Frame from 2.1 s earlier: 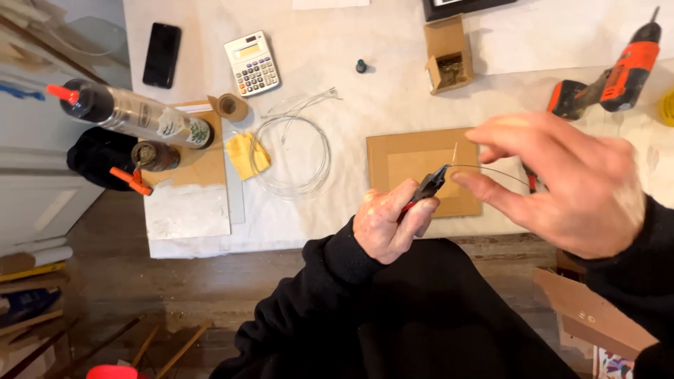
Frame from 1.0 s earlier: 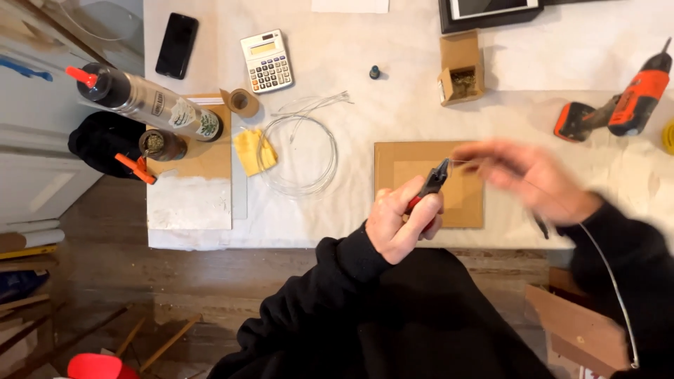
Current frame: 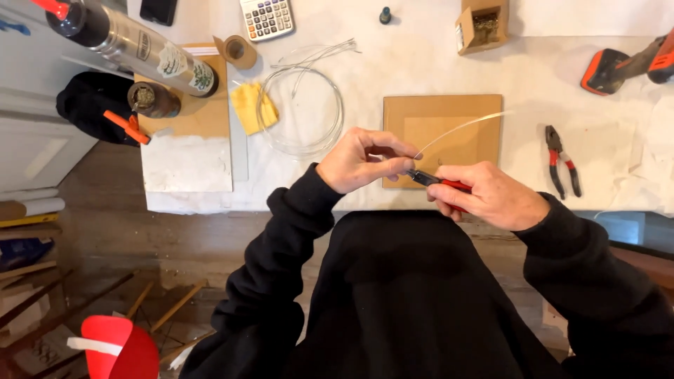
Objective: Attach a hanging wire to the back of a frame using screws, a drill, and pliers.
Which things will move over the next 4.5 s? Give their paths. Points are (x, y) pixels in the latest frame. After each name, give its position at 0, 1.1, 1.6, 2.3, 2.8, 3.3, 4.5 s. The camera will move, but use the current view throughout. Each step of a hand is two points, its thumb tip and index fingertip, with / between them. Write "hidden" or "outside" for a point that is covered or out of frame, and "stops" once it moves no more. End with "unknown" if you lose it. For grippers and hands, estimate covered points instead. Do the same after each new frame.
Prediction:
small red-handled wire cutters: (440, 183) (477, 208) (479, 197) (501, 208) (495, 218) (411, 206) (215, 161)
short length of hanging wire: (463, 125) (437, 88) (452, 125) (470, 116) (467, 135) (359, 153) (145, 159)
left hand: (406, 162)/(415, 153) (438, 173)/(440, 167) (463, 187)/(462, 181) (488, 204)/(492, 180) (479, 213)/(479, 187) (391, 207)/(384, 184) (207, 184)/(204, 179)
right hand: (433, 189)/(442, 204) (465, 219)/(450, 214) (473, 206)/(469, 193) (496, 215)/(501, 208) (489, 224)/(497, 215) (403, 214)/(409, 206) (203, 178)/(206, 174)

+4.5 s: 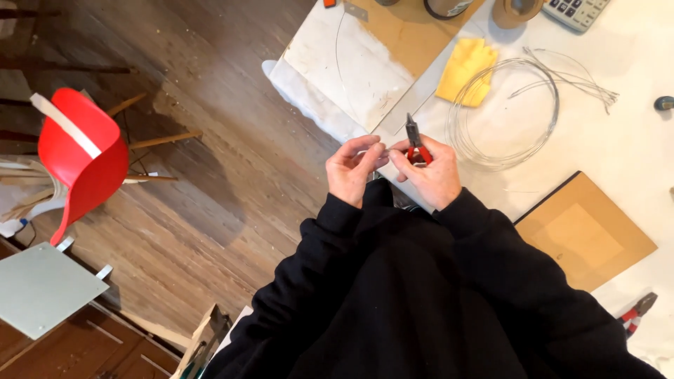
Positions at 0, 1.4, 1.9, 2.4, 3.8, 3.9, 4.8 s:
small red-handled wire cutters: (416, 144) (459, 180) (490, 188) stops
large red and black pliers: (632, 318) (632, 318) (636, 328) outside (657, 336) (658, 330) outside
short length of hanging wire: (339, 68) (487, 105) outside outside outside outside outside
left hand: (378, 151)/(376, 140) (433, 175)/(436, 166) (582, 276)/(587, 270) (673, 365)/outside outside outside outside
right hand: (394, 154)/(396, 148) (460, 195)/(470, 177) (625, 337)/(660, 346) outside outside outside outside

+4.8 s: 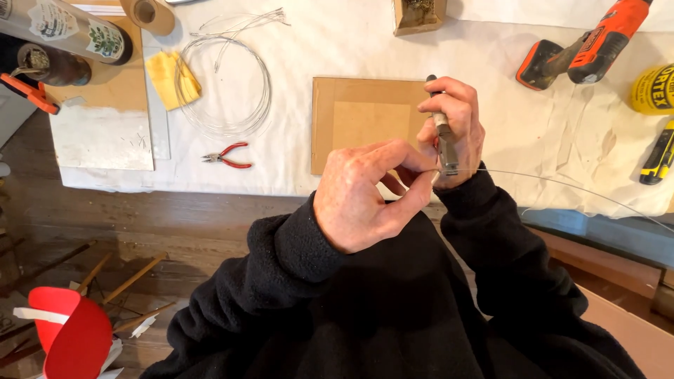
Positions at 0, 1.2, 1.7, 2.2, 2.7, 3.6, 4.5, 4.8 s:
large red and black pliers: (442, 131) (442, 134) (442, 137) (443, 138) (446, 153) (450, 151) (450, 171) (443, 159)
short length of hanging wire: (558, 182) (550, 183) (548, 195) (556, 201) (561, 179) (573, 206) (578, 187) (541, 195)
left hand: (426, 178)/(426, 171) (433, 182)/(428, 173) (427, 181)/(425, 175) (427, 184)/(424, 179) (432, 190)/(432, 181) (436, 196)/(444, 183) (427, 193)/(443, 185) (437, 189)/(441, 185)
right hand: (430, 119)/(431, 103) (429, 113)/(427, 103) (425, 118)/(430, 108) (426, 119)/(433, 109) (412, 119)/(432, 124) (424, 127)/(434, 121) (419, 126)/(428, 141) (419, 142)/(420, 130)

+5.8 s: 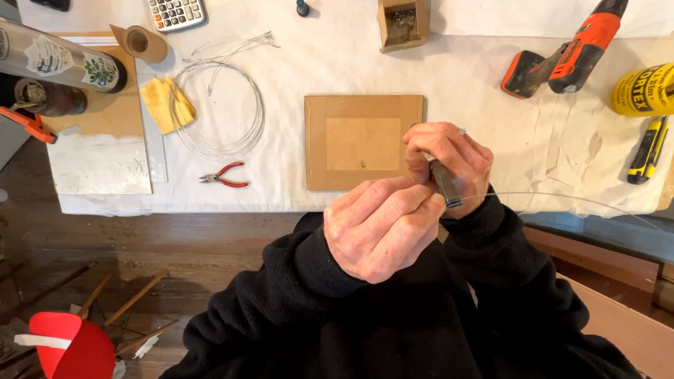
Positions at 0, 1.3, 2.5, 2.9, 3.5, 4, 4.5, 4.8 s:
large red and black pliers: (439, 175) (483, 146) (477, 161) stops
short length of hanging wire: (558, 196) (404, 132) (348, 153) (346, 164) (369, 153) (368, 157) stops
left hand: (423, 200)/(433, 192) (339, 163)/(333, 160) (315, 152)/(312, 149) (306, 153)/(310, 149) (313, 161)/(316, 150) (311, 161)/(315, 156) stops
right hand: (416, 151)/(418, 147) (473, 153)/(488, 144) (378, 150)/(373, 147) (371, 165)/(366, 161) (403, 30)/(403, 28) (405, 34)/(406, 27) (434, 29)/(426, 23) (424, 29)/(422, 26)

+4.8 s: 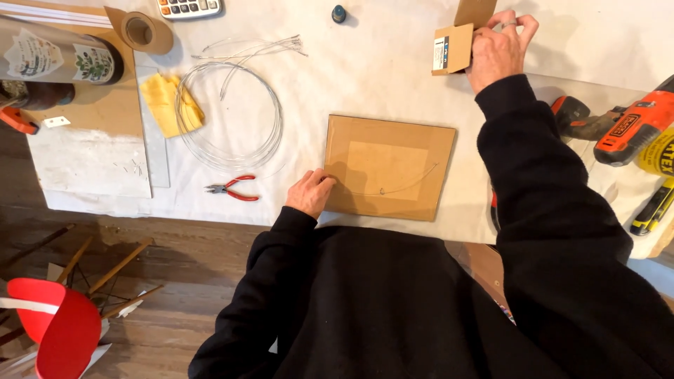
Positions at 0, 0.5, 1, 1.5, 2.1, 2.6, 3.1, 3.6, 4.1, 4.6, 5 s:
short length of hanging wire: (391, 192) (391, 192) (396, 196) (381, 221) (363, 252) (363, 276) (370, 293) hidden hidden hidden hidden
small brass screw: hidden hidden hidden hidden (390, 151) (373, 238) (388, 270) (395, 289) (396, 291) (398, 282) (399, 280)
left hand: (329, 185)/(332, 184) (329, 186)/(332, 184) (341, 197)/(343, 191) (344, 202)/(341, 192) (346, 217)/(348, 207) (363, 245)/(364, 233) (377, 266)/(375, 257) (383, 282)/(382, 274) (385, 284)/(384, 277) (387, 281)/(381, 273) (390, 279)/(382, 270)
right hand: (475, 50)/(474, 48) (458, 53)/(453, 50) (448, 47)/(450, 42) (386, 157)/(389, 146) (390, 157)/(395, 149) (386, 241)/(389, 233) (402, 268)/(408, 256) (408, 289)/(414, 277) (408, 292)/(413, 280) (409, 283)/(411, 267) (407, 279)/(410, 268)

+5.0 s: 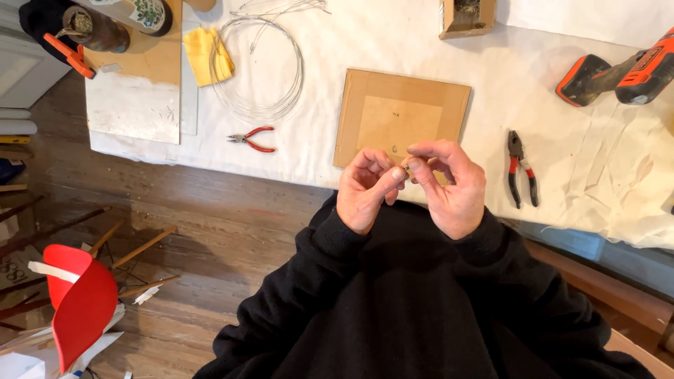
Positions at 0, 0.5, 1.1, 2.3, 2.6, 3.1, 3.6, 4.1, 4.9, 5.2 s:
short length of hanging wire: hidden hidden hidden hidden hidden hidden hidden (410, 198) (357, 189) (344, 150)
small brass screw: (406, 168) (413, 168) (414, 167) (415, 171) (416, 175) (416, 175) (417, 176) (421, 169) (344, 179) hidden
left hand: (398, 173)/(390, 167) (407, 173)/(401, 164) (407, 173)/(412, 162) (410, 178)/(414, 166) (409, 179)/(411, 169) (408, 178)/(412, 169) (406, 177)/(412, 175) (413, 176)/(419, 166) (334, 183)/(342, 172) (325, 150)/(327, 144)
right hand: (413, 161)/(416, 147) (418, 155)/(415, 141) (421, 147)/(418, 134) (422, 170)/(411, 152) (423, 180)/(422, 158) (421, 181)/(420, 161) (423, 180)/(429, 169) (418, 199)/(430, 158) (370, 199)/(369, 193) (359, 156)/(363, 153)

